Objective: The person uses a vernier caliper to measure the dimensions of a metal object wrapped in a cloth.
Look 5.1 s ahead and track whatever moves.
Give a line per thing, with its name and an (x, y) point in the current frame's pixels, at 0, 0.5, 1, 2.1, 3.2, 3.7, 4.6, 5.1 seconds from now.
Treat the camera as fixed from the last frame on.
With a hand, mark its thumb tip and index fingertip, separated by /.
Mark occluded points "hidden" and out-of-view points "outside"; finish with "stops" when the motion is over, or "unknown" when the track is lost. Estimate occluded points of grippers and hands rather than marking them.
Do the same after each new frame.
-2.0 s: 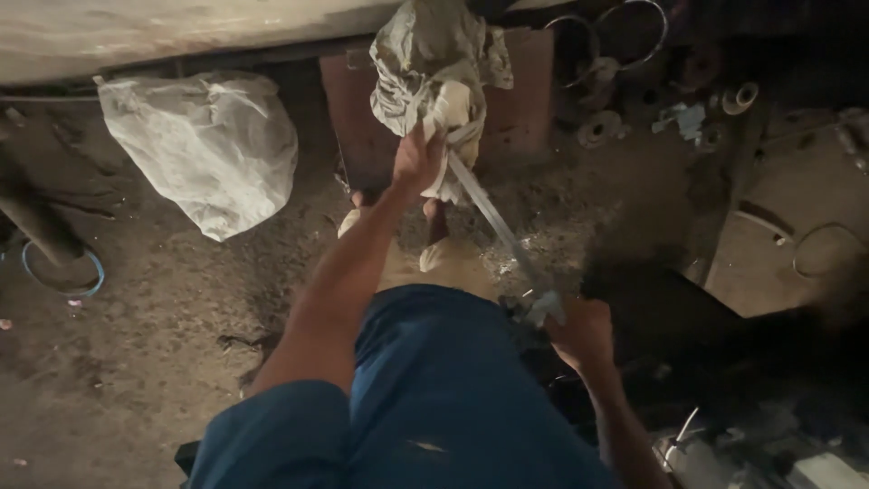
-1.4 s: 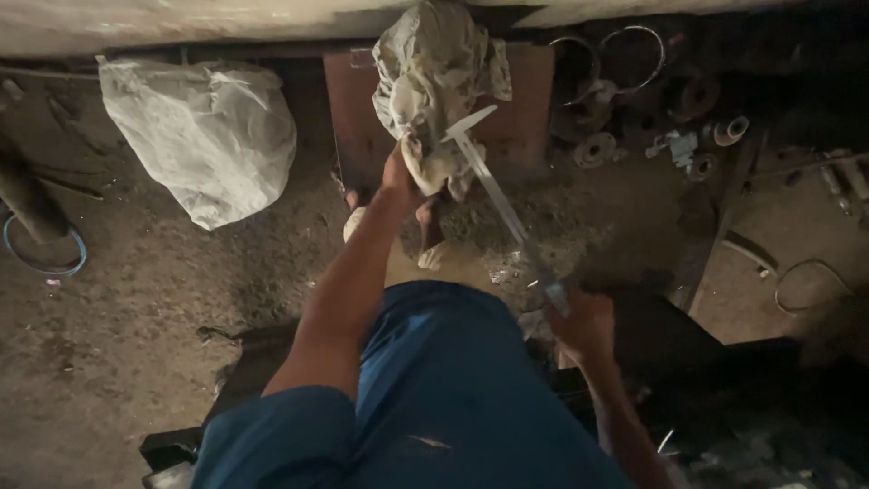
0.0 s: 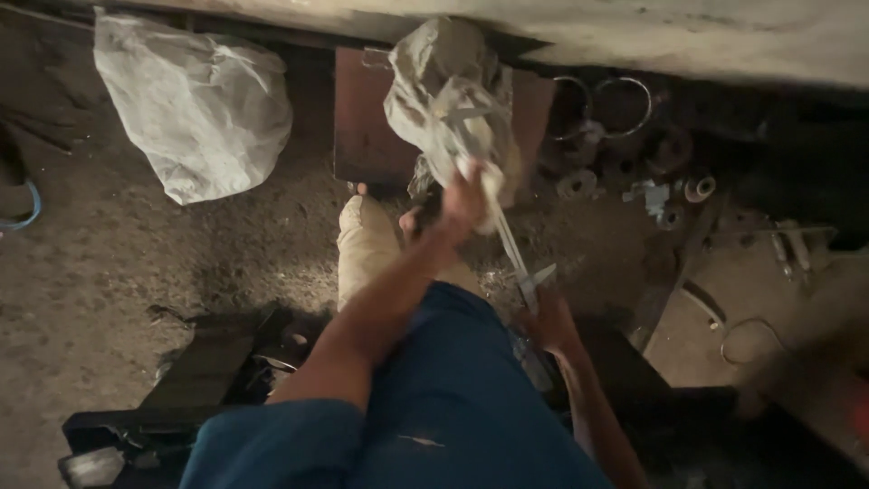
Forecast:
long steel vernier caliper: (504, 228) (518, 229) (531, 223) (523, 235) (499, 218) (502, 184) (478, 189) (555, 230)
stained off-white cloth: (451, 109) (462, 118) (446, 91) (441, 86) (460, 102) (435, 100) (431, 108) (448, 129)
left hand: (470, 159)/(476, 167) (470, 163)/(465, 169) (477, 131)/(477, 113) (470, 143)/(452, 117) (488, 142)/(467, 115) (381, 162)/(365, 141) (393, 138)/(399, 157) (445, 193)/(438, 203)
right hand: (520, 310)/(529, 304) (527, 312)/(524, 308) (543, 347)/(526, 329) (543, 338)/(514, 321) (495, 312)/(505, 313) (509, 276)/(513, 273) (539, 246)/(555, 233) (496, 214)/(506, 202)

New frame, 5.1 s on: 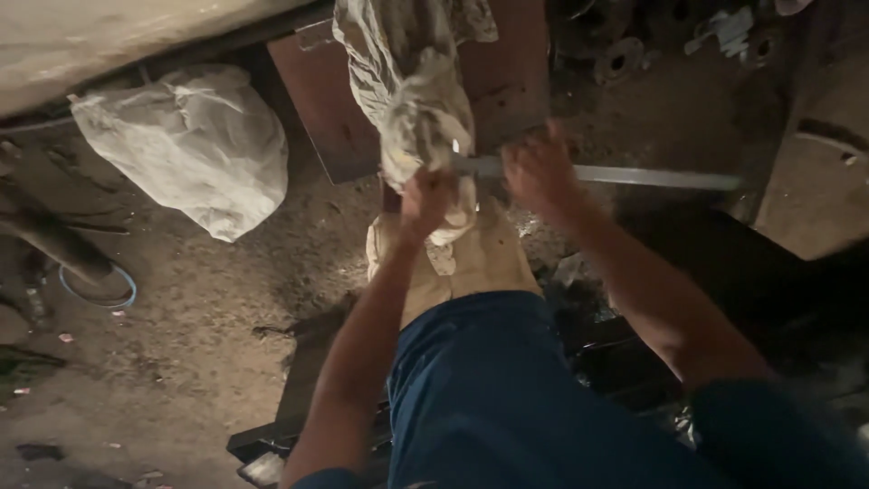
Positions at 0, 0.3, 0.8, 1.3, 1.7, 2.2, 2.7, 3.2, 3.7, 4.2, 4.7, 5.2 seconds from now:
long steel vernier caliper: (587, 174) (562, 158) (539, 110) (455, 26) (439, 27) (433, 40) stops
stained off-white cloth: (418, 98) (415, 107) (412, 85) (386, 89) (378, 109) (393, 96) (406, 97) (404, 95) (390, 97) (408, 69) (407, 78) (399, 65)
left hand: (442, 173)/(441, 185) (435, 181)/(435, 176) (422, 187)/(420, 180) (381, 217)/(371, 202) (385, 219)/(368, 206) (395, 209)/(392, 209) (365, 211)/(358, 203) (386, 217)/(403, 206) (374, 182)/(362, 164) (430, 142)/(421, 122) (432, 162)/(410, 150) (423, 160)/(392, 140)
right hand: (509, 177)/(516, 158) (500, 158)/(505, 154) (461, 134)/(466, 124) (382, 61)/(387, 45) (374, 79)/(376, 61) (422, 200)/(426, 188) (468, 165)/(455, 167) (427, 187)/(421, 172) (414, 193)/(406, 178) (508, 178)/(468, 121) (500, 147)/(450, 96) (479, 161)/(413, 133)

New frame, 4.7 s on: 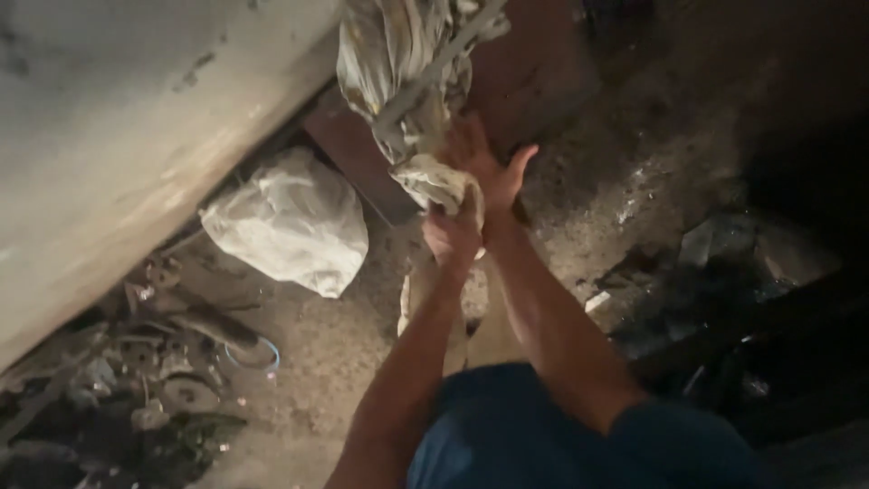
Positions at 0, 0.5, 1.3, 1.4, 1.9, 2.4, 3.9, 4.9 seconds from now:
stained off-white cloth: (421, 109) (414, 98) (418, 100) (424, 106) (420, 141) (424, 142) (400, 73) (403, 92)
left hand: (471, 185)/(448, 178) (465, 183)/(430, 172) (466, 186)/(448, 166) (458, 178)/(439, 164) (409, 215)/(428, 202) (435, 251)/(431, 245) (423, 146)/(429, 157) (377, 201)/(411, 185)
right hand: (542, 144)/(472, 109) (521, 168)/(445, 160) (486, 168)/(461, 171) (484, 190)/(496, 171) (474, 206)/(478, 196) (464, 185)/(468, 180) (454, 159)/(411, 159) (401, 198)/(414, 171)

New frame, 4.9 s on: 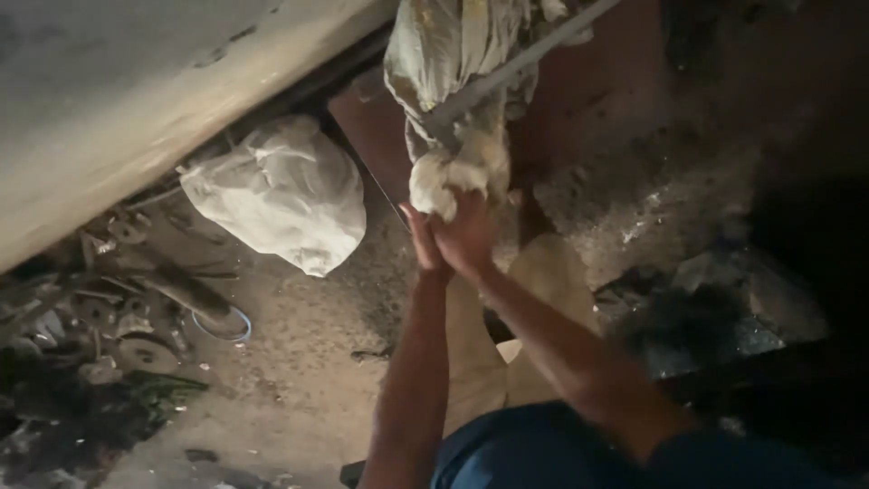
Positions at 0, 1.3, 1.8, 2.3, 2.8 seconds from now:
stained off-white cloth: (458, 95) (467, 101) (458, 81) stops
left hand: (403, 207)/(439, 192) (496, 199)/(486, 180) (503, 171)/(493, 153) (454, 175)/(461, 168) (429, 151)/(422, 138)
right hand: (435, 213)/(454, 185) (567, 151)/(490, 140) (523, 143)/(477, 159) (488, 145)/(486, 135) (437, 140)/(435, 120)

